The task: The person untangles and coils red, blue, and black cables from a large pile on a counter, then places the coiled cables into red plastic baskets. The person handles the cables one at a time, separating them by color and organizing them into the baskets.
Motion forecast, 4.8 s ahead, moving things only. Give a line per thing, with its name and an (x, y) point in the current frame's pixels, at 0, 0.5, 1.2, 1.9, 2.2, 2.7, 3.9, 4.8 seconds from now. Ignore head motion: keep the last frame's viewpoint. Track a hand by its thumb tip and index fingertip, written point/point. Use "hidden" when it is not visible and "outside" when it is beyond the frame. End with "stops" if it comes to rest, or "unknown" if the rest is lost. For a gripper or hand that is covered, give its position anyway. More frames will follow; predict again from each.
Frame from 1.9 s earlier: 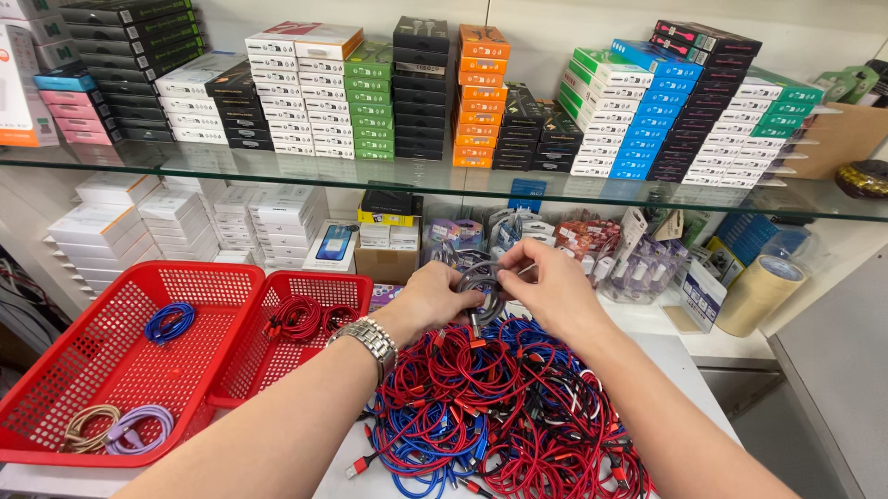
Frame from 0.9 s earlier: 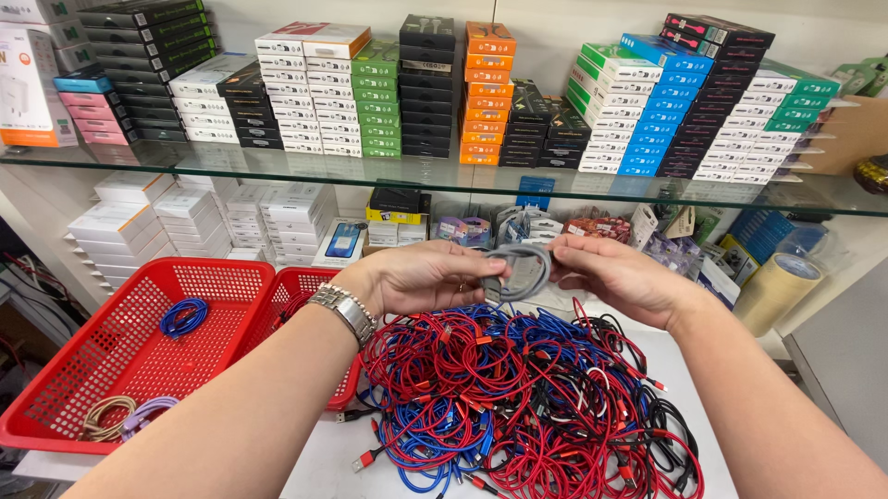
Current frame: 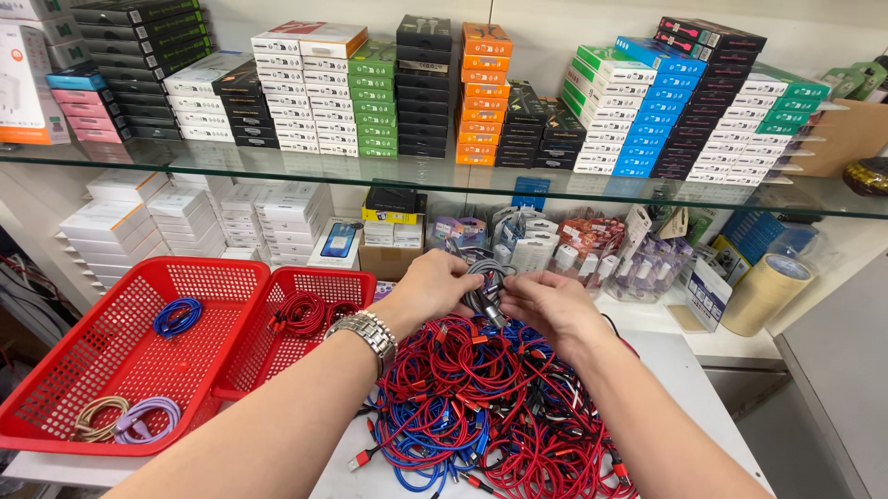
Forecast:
gray coiled cable: (484, 283) (480, 282) (450, 291) (343, 297) (197, 310) (101, 373) hidden (163, 423)
left hand: (480, 278)/(475, 288) (475, 279)/(478, 286) (451, 289)/(444, 291) (358, 306)/(363, 305) (224, 321)/(224, 324) (132, 392)/(123, 395) (250, 320)/(249, 319) (496, 297)/(494, 270)
right hand: (513, 278)/(509, 281) (491, 291)/(492, 285) (476, 301)/(469, 296) (391, 304)/(384, 301) (274, 312)/(275, 303) (185, 363)/(186, 362) (257, 315)/(261, 320) (534, 262)/(525, 264)

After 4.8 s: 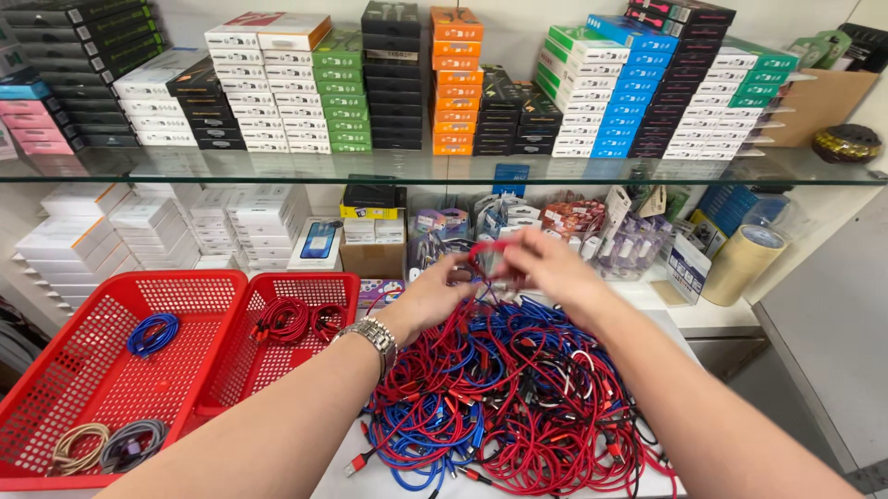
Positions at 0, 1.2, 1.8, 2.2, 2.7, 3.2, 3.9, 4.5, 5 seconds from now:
red multi-head charging cable: (483, 258) (465, 267) (484, 229) (473, 263) (461, 270) (468, 263) (493, 261) (473, 257) (488, 278)
left hand: (475, 288)/(472, 260) (455, 242)/(481, 240) (411, 219)/(428, 229) (478, 255)/(482, 256) (453, 259)/(447, 243) (449, 260)/(454, 264) (468, 284)/(477, 288) (359, 250)/(364, 252) (502, 291)/(512, 274)
right hand: (511, 250)/(502, 253) (517, 237)/(515, 239) (544, 252)/(541, 261) (501, 233)/(494, 231) (512, 257)/(513, 255) (531, 232)/(516, 237) (619, 184)/(580, 186) (602, 261)/(607, 273) (520, 273)/(502, 273)

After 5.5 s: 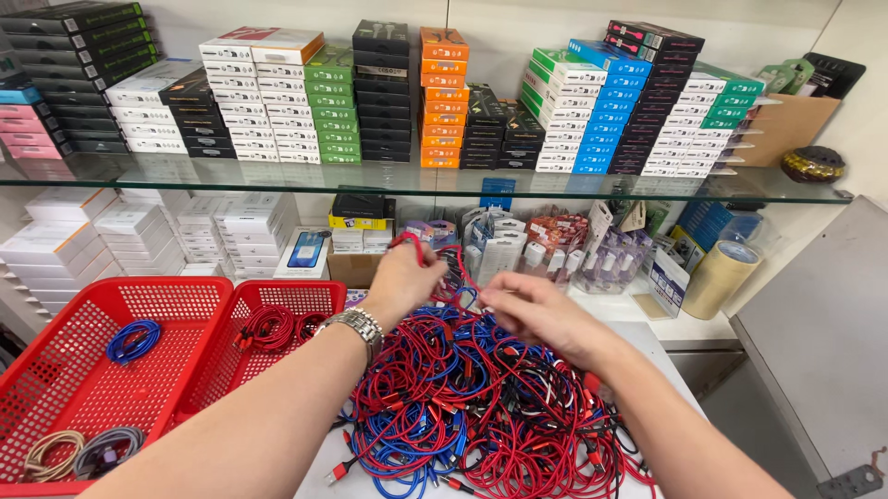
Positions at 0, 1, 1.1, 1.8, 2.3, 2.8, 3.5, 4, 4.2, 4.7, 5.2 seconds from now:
red multi-head charging cable: (444, 270) (450, 273) (451, 264) (556, 265) (445, 255) (417, 257) (413, 248) (483, 313) (458, 274) (473, 260) (412, 300)
left hand: (445, 265)/(438, 270) (404, 256)/(425, 263) (407, 255)/(427, 261) (408, 239)/(422, 266) (427, 243)/(455, 259) (387, 210)/(403, 213) (385, 206)/(399, 213) (431, 299)/(412, 308) (403, 279)/(403, 297) (433, 318)/(426, 336) (408, 283)/(403, 298)
right hand: (495, 299)/(490, 311) (509, 275)/(493, 278) (517, 261)/(503, 266) (666, 218)/(650, 222) (484, 271)/(481, 250) (468, 288)/(469, 292) (440, 271)/(428, 271) (451, 287)/(440, 306) (478, 260)/(447, 296) (514, 221)/(519, 222) (475, 264)/(467, 267)

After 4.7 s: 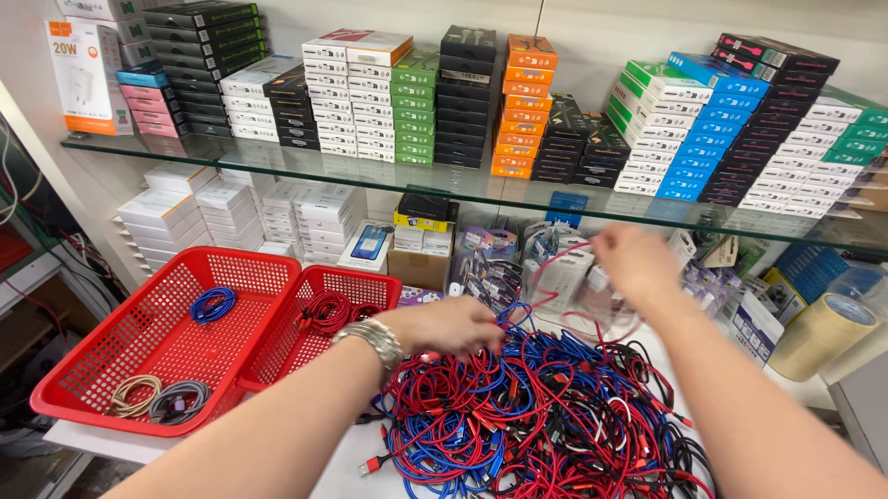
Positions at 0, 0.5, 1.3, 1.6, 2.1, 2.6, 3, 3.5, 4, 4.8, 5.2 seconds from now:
red multi-head charging cable: (544, 277) (477, 311) (515, 278) (502, 269) (509, 254) (486, 284) (444, 300) (458, 298) (454, 286) (447, 287) (464, 302)
left hand: (495, 331)/(485, 348) (474, 292)/(468, 307) (492, 275)/(483, 279) (423, 242)/(415, 245) (394, 233)/(387, 239) (437, 267)/(442, 278) (407, 237)/(423, 242) (453, 259)/(461, 268) (452, 237)/(467, 247) (450, 235)/(464, 245) (463, 279)/(463, 321)
right hand: (593, 241)/(598, 242) (547, 282)/(536, 283) (529, 273)/(513, 295) (572, 285)/(574, 303) (599, 266)/(609, 279) (591, 318)/(604, 279) (516, 377)/(496, 376) (473, 299)/(478, 268) (434, 363)/(413, 383) (448, 357)/(424, 367) (530, 280)/(519, 290)

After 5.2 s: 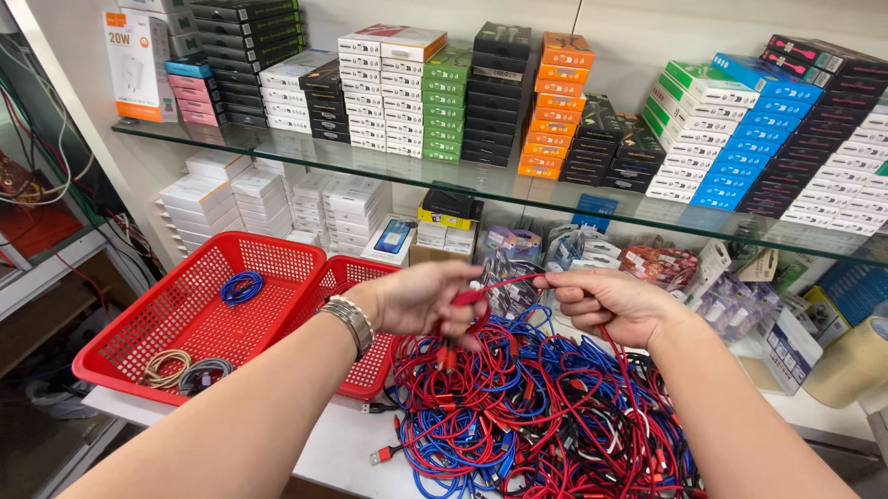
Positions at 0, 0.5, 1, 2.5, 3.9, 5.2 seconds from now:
red multi-head charging cable: (483, 294) (461, 288) (503, 267) (506, 303) (410, 269) (366, 290)
left hand: (482, 271)/(481, 312) (476, 255)/(478, 268) (492, 223)/(492, 241) (505, 295)/(504, 292) (428, 271)/(432, 245) (377, 289)/(373, 283)
right hand: (550, 275)/(538, 285) (467, 329)/(456, 347) (535, 301)/(530, 308) (515, 303)/(519, 293) (438, 273)/(447, 269) (390, 306)/(393, 303)

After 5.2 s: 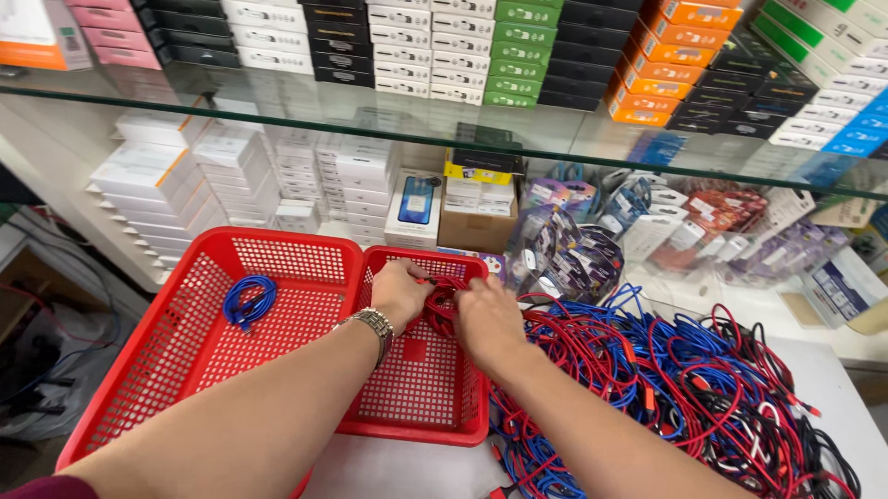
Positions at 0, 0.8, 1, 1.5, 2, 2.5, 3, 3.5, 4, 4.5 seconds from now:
red multi-head charging cable: (441, 305) (462, 327) stops
red multi-head charging cable: hidden hidden hidden (612, 318) (668, 292) (712, 168) (735, 158) (716, 240) (644, 228) (658, 256)
left hand: (430, 285)/(422, 276) (519, 272)/(514, 271) (569, 295)/(577, 293) (599, 316)/(589, 293) (666, 302)/(642, 288) (674, 222)/(672, 254) (641, 218)/(642, 252) (683, 287)/(662, 312) (617, 215)/(636, 220) (708, 288)/(696, 305)
right hand: (460, 311)/(461, 306) (608, 346)/(621, 325) (643, 293)/(631, 297) (656, 316)/(635, 300) (741, 292)/(701, 293) (815, 210)/(766, 235) (795, 260)/(853, 157) (770, 243)/(742, 246) (722, 331)/(705, 337) (726, 210)/(684, 229)

